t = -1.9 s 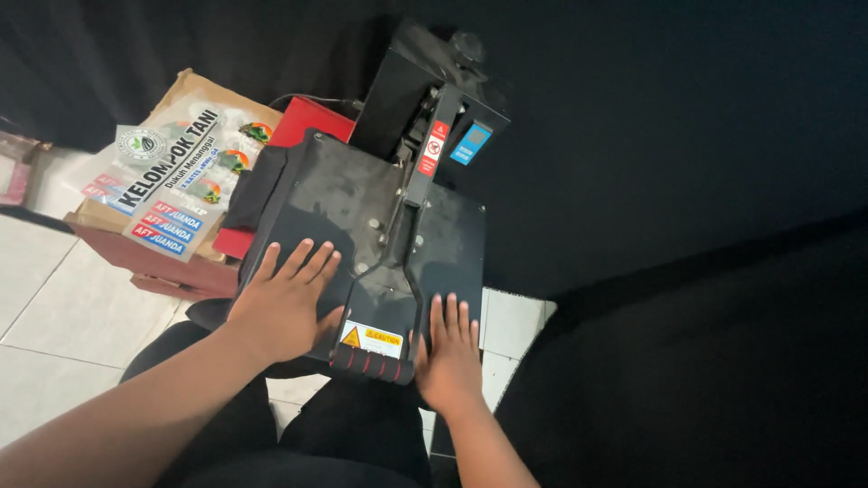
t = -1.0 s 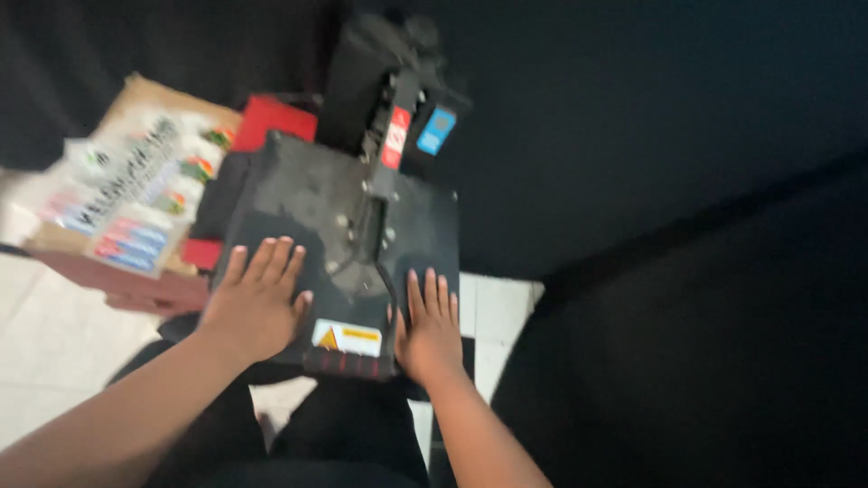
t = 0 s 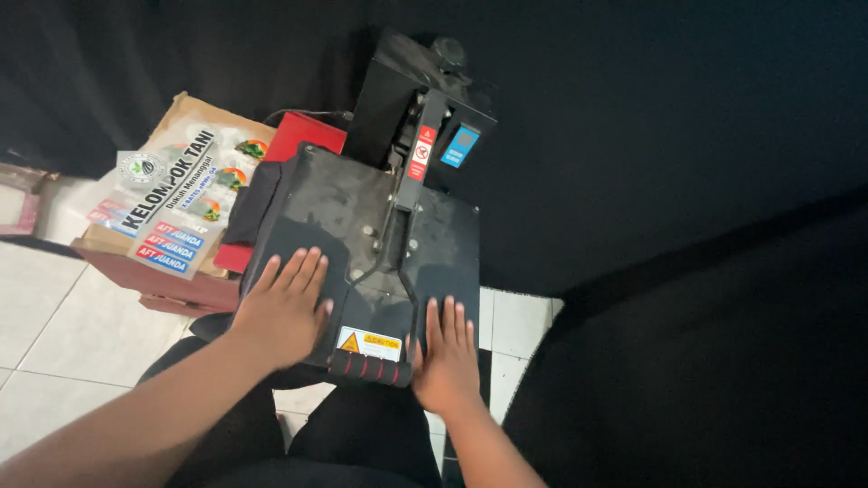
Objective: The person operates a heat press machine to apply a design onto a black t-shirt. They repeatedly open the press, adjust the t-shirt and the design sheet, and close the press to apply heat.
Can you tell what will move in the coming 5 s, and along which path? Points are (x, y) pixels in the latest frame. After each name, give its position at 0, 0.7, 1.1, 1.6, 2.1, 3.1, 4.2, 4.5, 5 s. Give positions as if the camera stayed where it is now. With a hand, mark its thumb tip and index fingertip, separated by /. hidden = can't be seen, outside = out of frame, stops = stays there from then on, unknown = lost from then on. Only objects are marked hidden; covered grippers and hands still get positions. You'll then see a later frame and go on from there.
left hand: (329, 303)/(323, 259) (328, 332)/(318, 281) (330, 331)/(318, 281) (330, 335)/(318, 286) (329, 339)/(316, 290) (325, 343)/(315, 294) (327, 336)/(316, 288) (339, 292)/(324, 251) (329, 339)/(317, 290)
right hand: (413, 341)/(434, 300) (410, 305)/(433, 275) (414, 363)/(428, 323) (419, 307)/(431, 275) (421, 313)/(432, 282) (420, 335)/(433, 302) (417, 312)/(429, 280) stops

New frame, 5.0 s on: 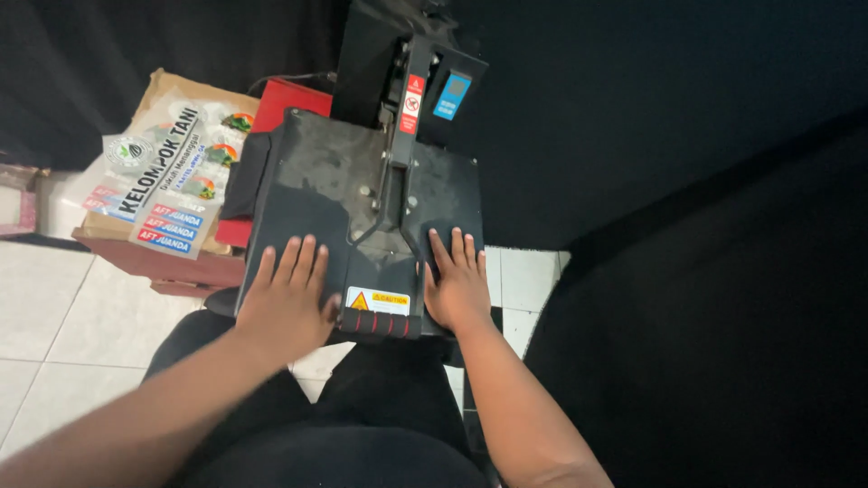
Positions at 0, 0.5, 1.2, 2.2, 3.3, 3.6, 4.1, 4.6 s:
left hand: (339, 296)/(321, 251) (352, 307)/(337, 248) (324, 322)/(309, 276) (281, 222)/(256, 203) (324, 312)/(309, 269) (385, 327)/(386, 280) (402, 346)/(385, 319) (425, 345)/(410, 306)
right hand: (423, 262)/(434, 234) (413, 287)/(421, 253) (410, 339)/(428, 294) (469, 251)/(486, 239) (437, 310)/(442, 279) (423, 281)/(434, 248) stops

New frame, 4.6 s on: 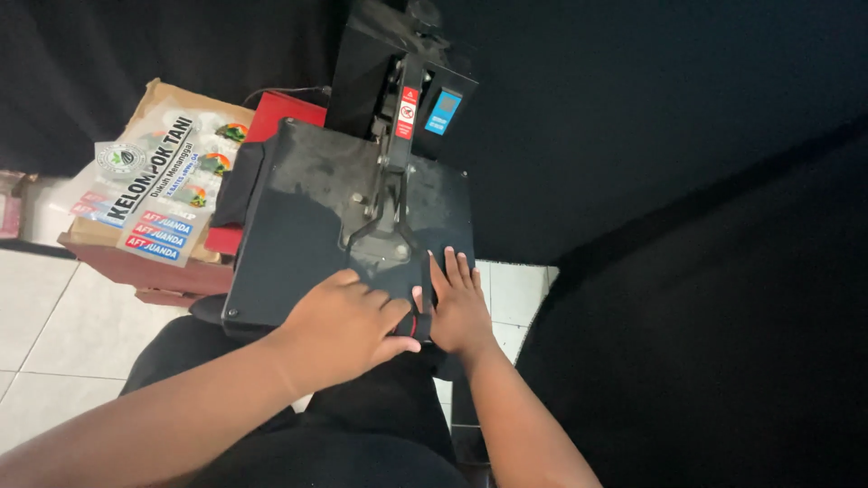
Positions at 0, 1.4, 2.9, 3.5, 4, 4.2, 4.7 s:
black heat press lid with handle: (357, 229) (365, 232) (390, 164) (386, 170) stops
left hand: (414, 347)/(400, 309) (244, 306)/(239, 311) (229, 121)/(248, 124) (282, 310)/(279, 276) (271, 327)/(272, 294) (268, 327)/(271, 294) (304, 364)/(312, 321)
right hand: (415, 291)/(428, 257) (484, 337)/(471, 334) (563, 219)/(552, 212) (415, 315)/(422, 293) (418, 332)/(422, 308) (420, 333)/(425, 307) (361, 366)/(365, 323)

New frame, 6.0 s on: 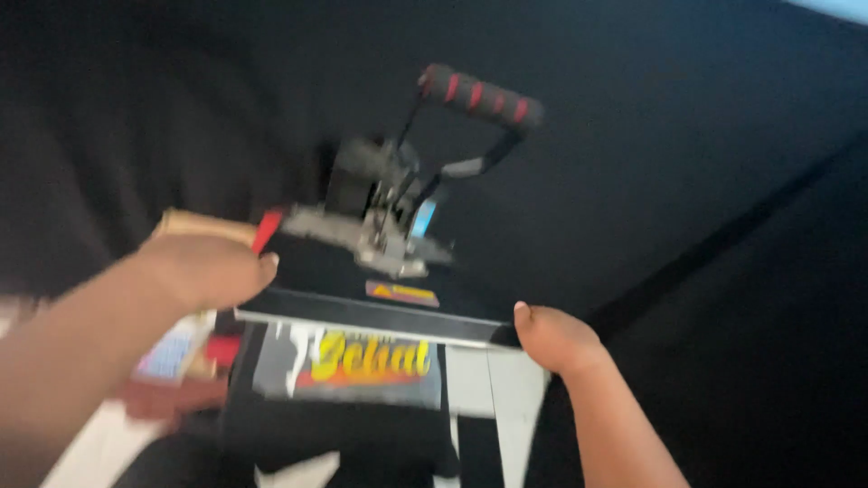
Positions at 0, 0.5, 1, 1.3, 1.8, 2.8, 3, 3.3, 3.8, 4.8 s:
black heat press lid with handle: (382, 278) (356, 333) (353, 334) (352, 331) stops
left hand: (263, 261)/(232, 280) (232, 399)/(187, 429) (229, 415)/(184, 426) (227, 415)/(187, 418) (320, 370)/(309, 330) (329, 381)/(309, 333) (325, 381)/(305, 320) (324, 383)/(311, 317) (329, 381)/(312, 333) (329, 384)/(317, 336)
right hand: (520, 304)/(524, 343) (482, 420)/(491, 444) (472, 429)/(479, 446) (474, 429)/(480, 429) (412, 375)/(423, 340) (407, 381)/(417, 344) (411, 381)/(426, 336) (412, 382)/(431, 332) (407, 381)/(412, 345) (397, 386)/(409, 345)

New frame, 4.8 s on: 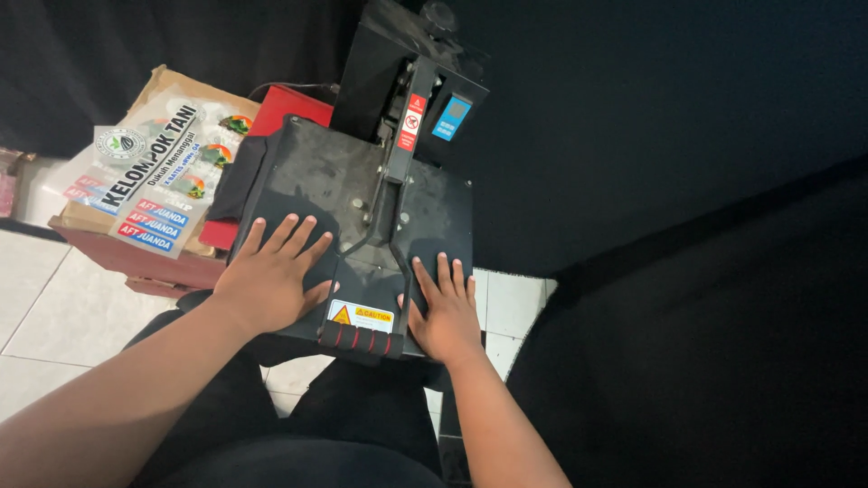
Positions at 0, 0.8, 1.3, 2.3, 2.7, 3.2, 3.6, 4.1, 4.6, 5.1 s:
left hand: (337, 285)/(329, 238) (335, 284)/(328, 237) (332, 284)/(327, 221) (332, 279)/(326, 217) (338, 287)/(328, 242) (330, 284)/(326, 220) (334, 287)/(328, 243) (333, 286)/(326, 243) (331, 287)/(326, 244) (323, 331)/(330, 269)
right hand: (401, 296)/(417, 261) (411, 296)/(419, 260) (414, 298)/(445, 253) (416, 296)/(451, 251) (409, 296)/(421, 262) (414, 299)/(452, 252) (407, 296)/(418, 262) (408, 296)/(428, 252) (405, 296)/(419, 262) (394, 334)/(397, 280)

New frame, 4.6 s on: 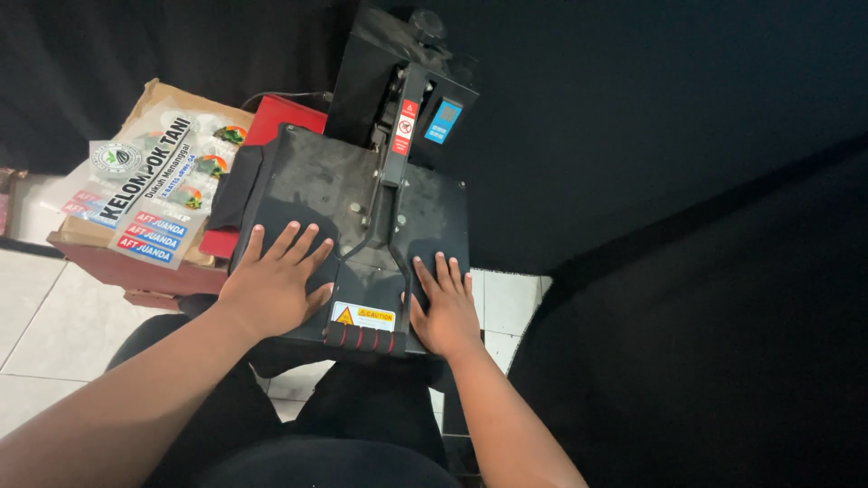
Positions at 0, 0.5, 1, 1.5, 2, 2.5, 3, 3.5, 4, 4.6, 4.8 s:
left hand: (333, 287)/(326, 246) (327, 331)/(330, 270) (317, 303)/(305, 253) (334, 273)/(312, 229) (331, 286)/(326, 223) (329, 283)/(320, 235) (324, 272)/(317, 231) (326, 276)/(318, 231) (328, 283)/(324, 239) (323, 280)/(324, 269) (391, 359)/(388, 315)
right hand: (405, 293)/(417, 261) (396, 331)/(396, 278) (412, 314)/(423, 279) (326, 356)/(353, 338) (339, 343)/(354, 338) (338, 343)/(352, 334) (338, 343)/(352, 337) (339, 342)/(349, 334) (340, 345)/(346, 330) (375, 314)/(369, 287) (418, 280)/(426, 246)

